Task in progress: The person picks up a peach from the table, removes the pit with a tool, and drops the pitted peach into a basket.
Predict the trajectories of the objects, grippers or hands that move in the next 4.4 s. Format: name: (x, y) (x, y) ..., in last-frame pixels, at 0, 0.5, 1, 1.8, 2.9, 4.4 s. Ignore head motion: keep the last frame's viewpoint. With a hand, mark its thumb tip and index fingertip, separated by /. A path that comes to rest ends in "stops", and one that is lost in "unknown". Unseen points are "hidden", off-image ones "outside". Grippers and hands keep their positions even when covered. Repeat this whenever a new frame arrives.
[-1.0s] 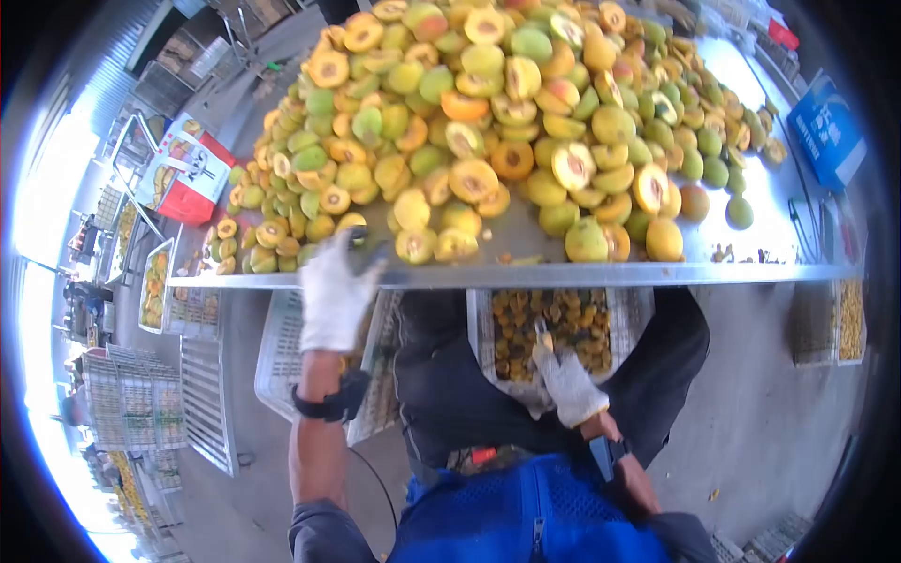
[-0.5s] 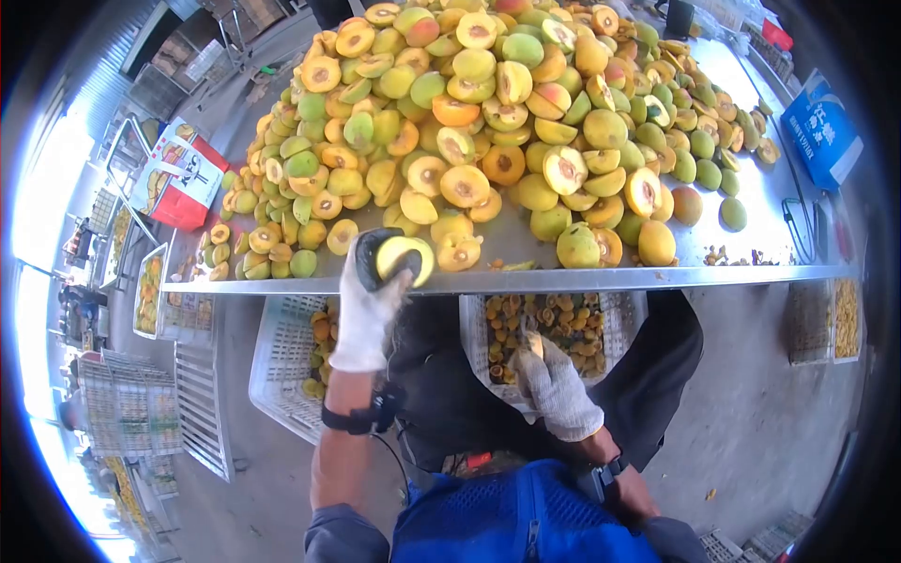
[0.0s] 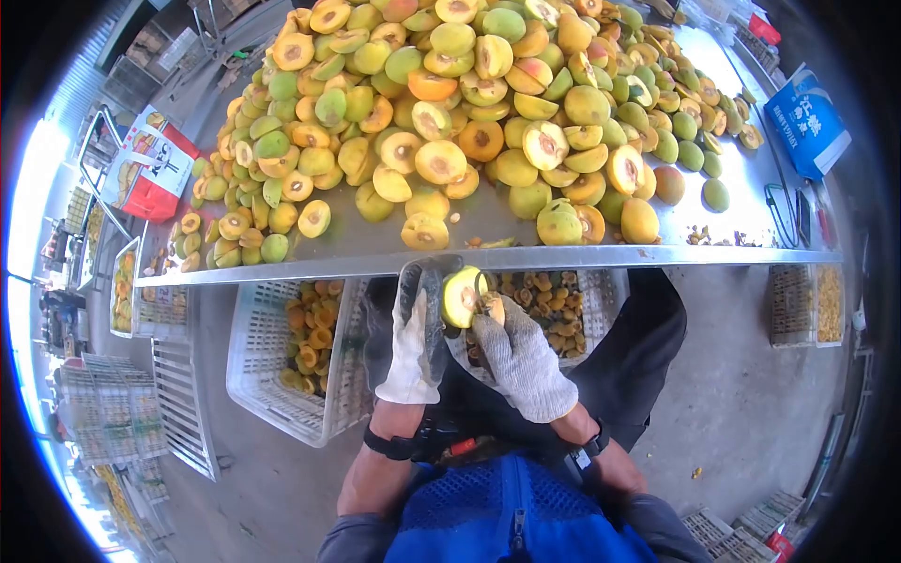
yellow-green peach half: (462, 296) (452, 300) (466, 310) (478, 321) (496, 319) hidden
metal pitting tool: (490, 301) (490, 327) (478, 330) (480, 346) (489, 338) (524, 328)
left hand: (433, 289)/(439, 260) (420, 292)/(437, 274) (437, 302)/(445, 288) (468, 311)/(470, 290) (477, 305)/(498, 302) (425, 233)/(417, 202)
right hand: (479, 325)/(482, 312) (478, 343)/(485, 332) (473, 350)/(476, 340) (469, 365)/(466, 375) (492, 352)/(491, 385) (517, 346)/(513, 357)

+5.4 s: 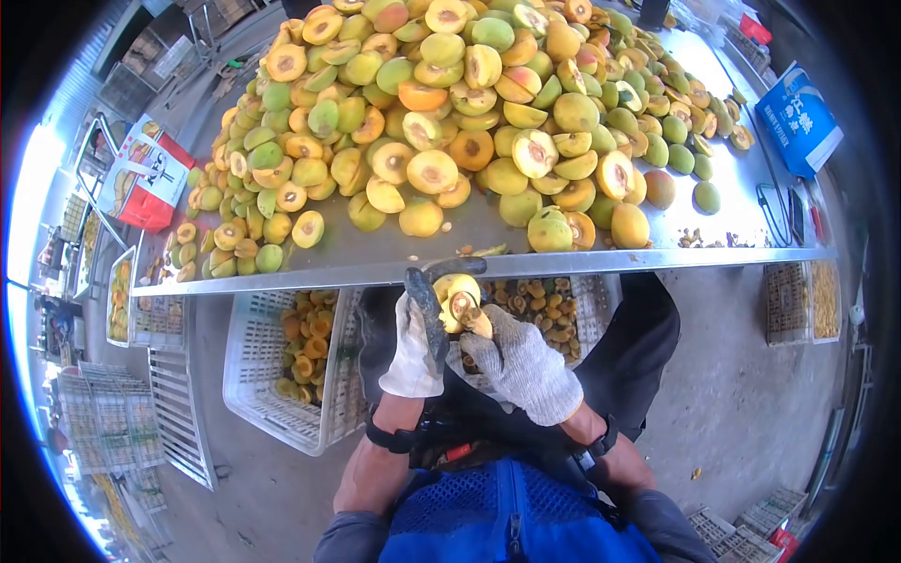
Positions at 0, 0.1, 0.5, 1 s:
left hand: (407, 281)/(455, 269) (418, 287)/(454, 267) (440, 300)/(444, 275) (424, 308)/(459, 255)

